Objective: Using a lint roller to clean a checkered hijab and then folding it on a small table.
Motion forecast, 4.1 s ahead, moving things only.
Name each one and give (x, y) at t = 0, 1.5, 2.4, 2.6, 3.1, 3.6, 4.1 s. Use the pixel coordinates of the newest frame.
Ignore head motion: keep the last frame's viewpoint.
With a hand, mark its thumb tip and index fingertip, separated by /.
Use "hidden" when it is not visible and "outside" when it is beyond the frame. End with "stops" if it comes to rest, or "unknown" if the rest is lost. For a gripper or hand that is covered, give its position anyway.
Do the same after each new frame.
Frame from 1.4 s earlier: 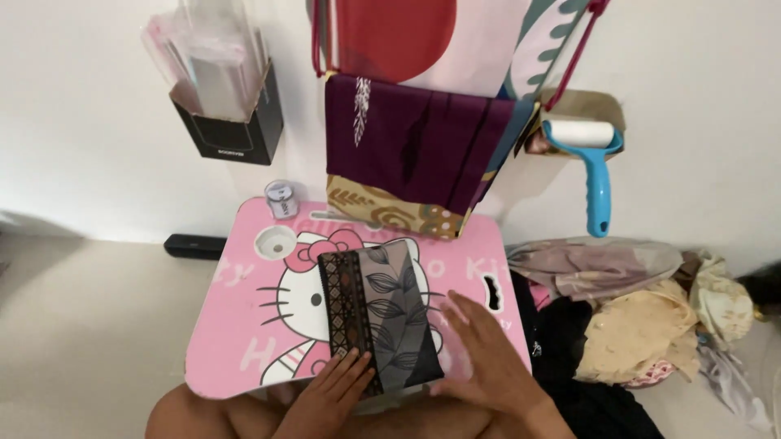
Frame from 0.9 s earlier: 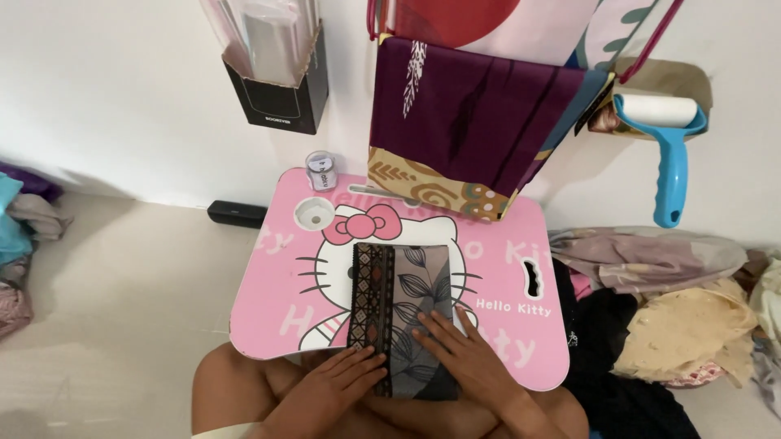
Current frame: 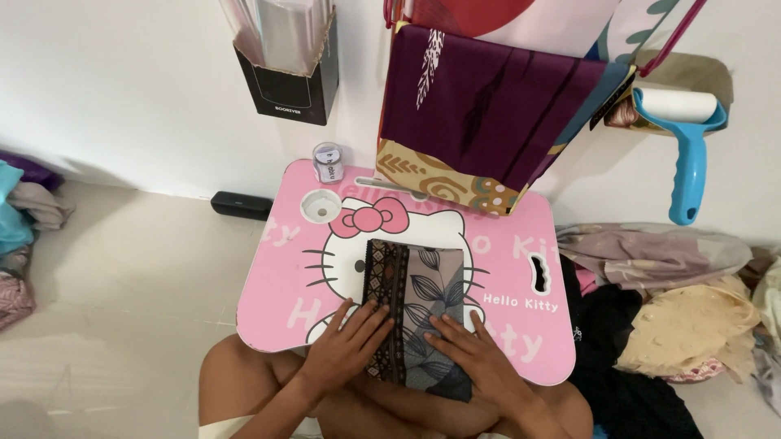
dark patterned hijab: (415, 317) (417, 294) (419, 294) (419, 296) (414, 290) (419, 290) (403, 287)
left hand: (373, 335)/(392, 319) (378, 292)/(368, 283) (379, 290)/(368, 282) (391, 286)/(378, 274) (418, 291)/(397, 256) (418, 291)/(394, 251) (407, 284)/(411, 244)
right hand: (441, 382)/(426, 334) (459, 286)/(464, 277) (459, 290)/(471, 282) (463, 284)/(474, 273) (421, 287)/(442, 258) (431, 290)/(462, 259) (482, 313)/(499, 287)

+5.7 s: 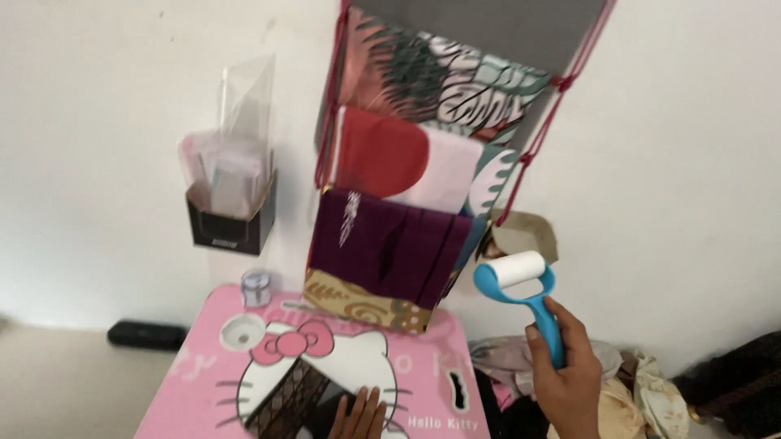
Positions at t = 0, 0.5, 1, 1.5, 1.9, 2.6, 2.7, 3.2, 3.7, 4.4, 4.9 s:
dark patterned hijab: (307, 406) (309, 417) (317, 421) (317, 421) (312, 417) (311, 420) (310, 419) (312, 423) (306, 422) (309, 435) (311, 427)
blue lint roller: (527, 296) (336, 406) (307, 382) (283, 416) (328, 410) (304, 392) (311, 413) (275, 405) (302, 389) (341, 403) (376, 435)
left hand: (395, 436)/(387, 401) outside/(384, 425) outside/(389, 421) outside outside/(385, 431) outside/(386, 428) outside/(384, 436) outside outside (300, 396)/(308, 367) (301, 394)/(308, 365)
right hand: (534, 331)/(548, 302) (349, 423)/(342, 397) (314, 398)/(309, 372) (297, 433)/(283, 406) (342, 429)/(329, 401) (317, 408)/(304, 383) (333, 428)/(312, 402) (288, 423)/(277, 395) (316, 405)/(304, 380) (355, 421)/(345, 396) outside/(384, 427)

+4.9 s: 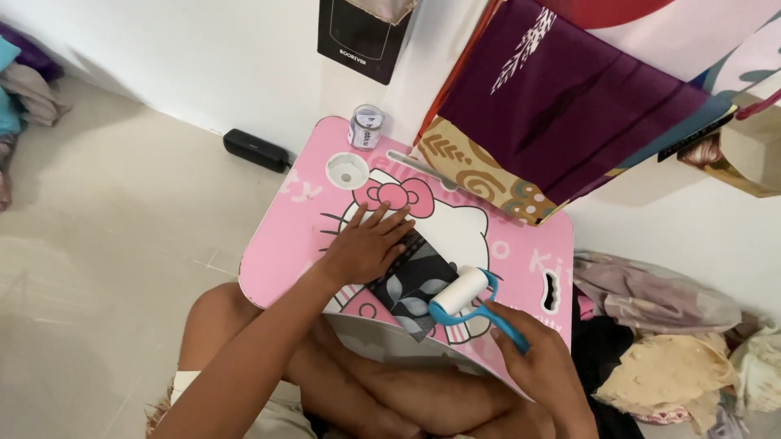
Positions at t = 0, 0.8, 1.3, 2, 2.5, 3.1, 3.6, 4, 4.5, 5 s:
dark patterned hijab: (406, 278) (406, 277) (404, 276) (412, 276) (420, 268) (409, 281) (426, 293) (407, 289) (415, 285) (443, 263)
blue lint roller: (475, 307) (453, 303) (468, 306) (451, 331) outside (774, 187) (771, 193) stops
left hand: (403, 247)/(412, 221) (402, 247)/(412, 221) (402, 247)/(411, 221) (404, 249)/(414, 222) (410, 246)/(420, 218) (396, 258)/(401, 228) (414, 294)/(415, 244) (401, 267)/(405, 237) (405, 258)/(409, 239) (387, 270)/(395, 266)
right hand: (495, 330)/(487, 304) (472, 328)/(465, 299) (485, 329)/(480, 304) (473, 357)/(461, 327) outside (777, 214)/outside (465, 314)/(472, 272) (449, 294)/(454, 266) (458, 283)/(467, 272) (463, 316)/(461, 304)

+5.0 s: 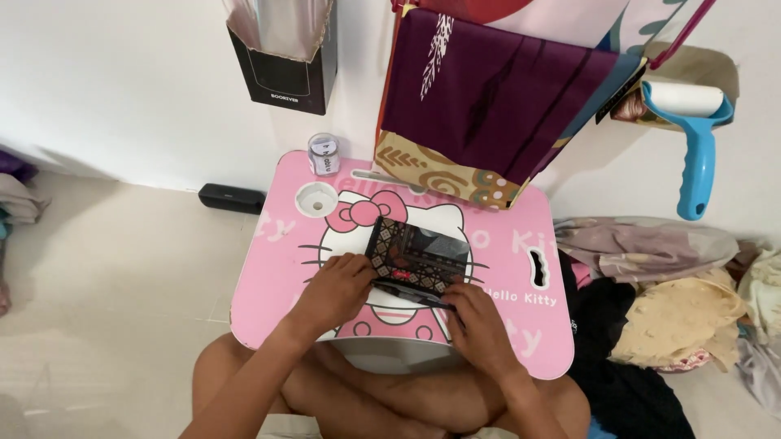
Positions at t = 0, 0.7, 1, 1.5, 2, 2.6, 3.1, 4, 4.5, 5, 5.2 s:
dark patterned hijab: (417, 263) (414, 267) (416, 265) (411, 261) (412, 261) (393, 270) (396, 271) (394, 270) (392, 272) (400, 270) (400, 268)
blue lint roller: (696, 128) (696, 128) (696, 128) (696, 128) (760, 126) (404, 276) (374, 263) (411, 275) (384, 258) (425, 285) (446, 304)
left hand: (365, 283)/(373, 277) (445, 342)/(440, 291) (438, 347)/(438, 295) (449, 289)/(456, 268) (459, 354)/(469, 298) (442, 334)/(455, 308) (437, 342)/(453, 307) (442, 342)/(455, 311) (455, 365)/(459, 316) (372, 302)/(370, 274) (370, 303)/(369, 273)
right hand: (447, 311)/(443, 300) (455, 327)/(443, 316) (456, 327)/(447, 317) (690, 221)/(727, 201) (748, 167)/outside (430, 288)/(414, 271) (399, 273)/(382, 256) (435, 288)/(423, 270) (406, 273)/(394, 252) (443, 304)/(434, 280) (469, 324)/(457, 300)

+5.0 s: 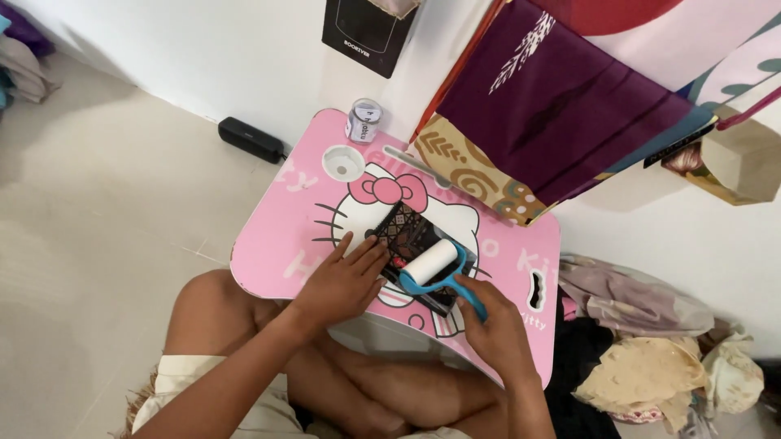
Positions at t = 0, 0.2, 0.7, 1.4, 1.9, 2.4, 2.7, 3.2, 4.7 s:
blue lint roller: (444, 277) (460, 301) (479, 320) (456, 299) (502, 280) (429, 224) (439, 222) (505, 295) (484, 287)
left hand: (385, 280)/(389, 252) (383, 280)/(388, 251) (384, 284)/(389, 253) (380, 283)/(387, 253) (428, 321)/(432, 279) (418, 329)/(427, 294) (416, 331)/(428, 295) (421, 342)/(430, 297) (377, 274)/(370, 246)
right hand: (459, 300)/(454, 274) (479, 326)/(472, 300) (499, 343)/(492, 320) (476, 323)/(469, 298) (515, 306)/(515, 286) (448, 242)/(439, 224) (459, 240)/(452, 221) (522, 318)/(517, 296) (501, 310)/(494, 287)

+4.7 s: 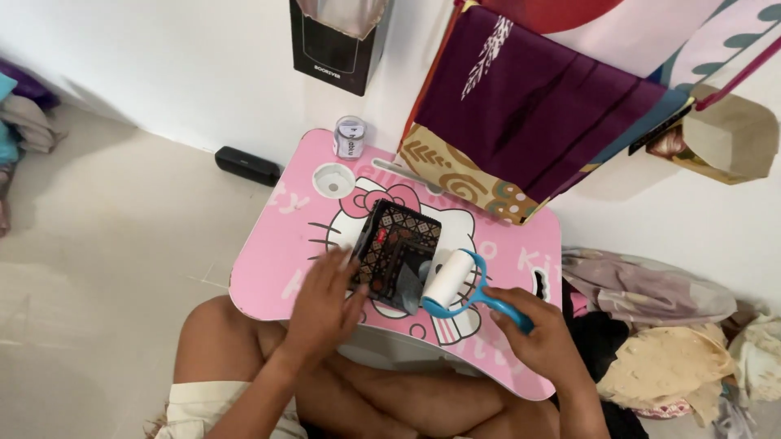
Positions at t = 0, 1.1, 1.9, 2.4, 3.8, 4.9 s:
dark patterned hijab: (398, 255) (388, 254) (389, 255) (389, 256) (382, 257) (381, 254)
blue lint roller: (471, 291) (378, 274) (413, 294) (368, 270) (383, 204) (410, 231)
left hand: (364, 288)/(356, 261) (430, 338)/(435, 309) (433, 340)/(439, 313) (428, 343)/(438, 313) (413, 354)/(405, 292) (412, 357)/(404, 294)
right hand: (492, 313)/(482, 291) (406, 286)/(388, 269) (435, 311)/(422, 290) (394, 285)/(375, 264) (395, 218)/(393, 201) (428, 248)/(421, 228)

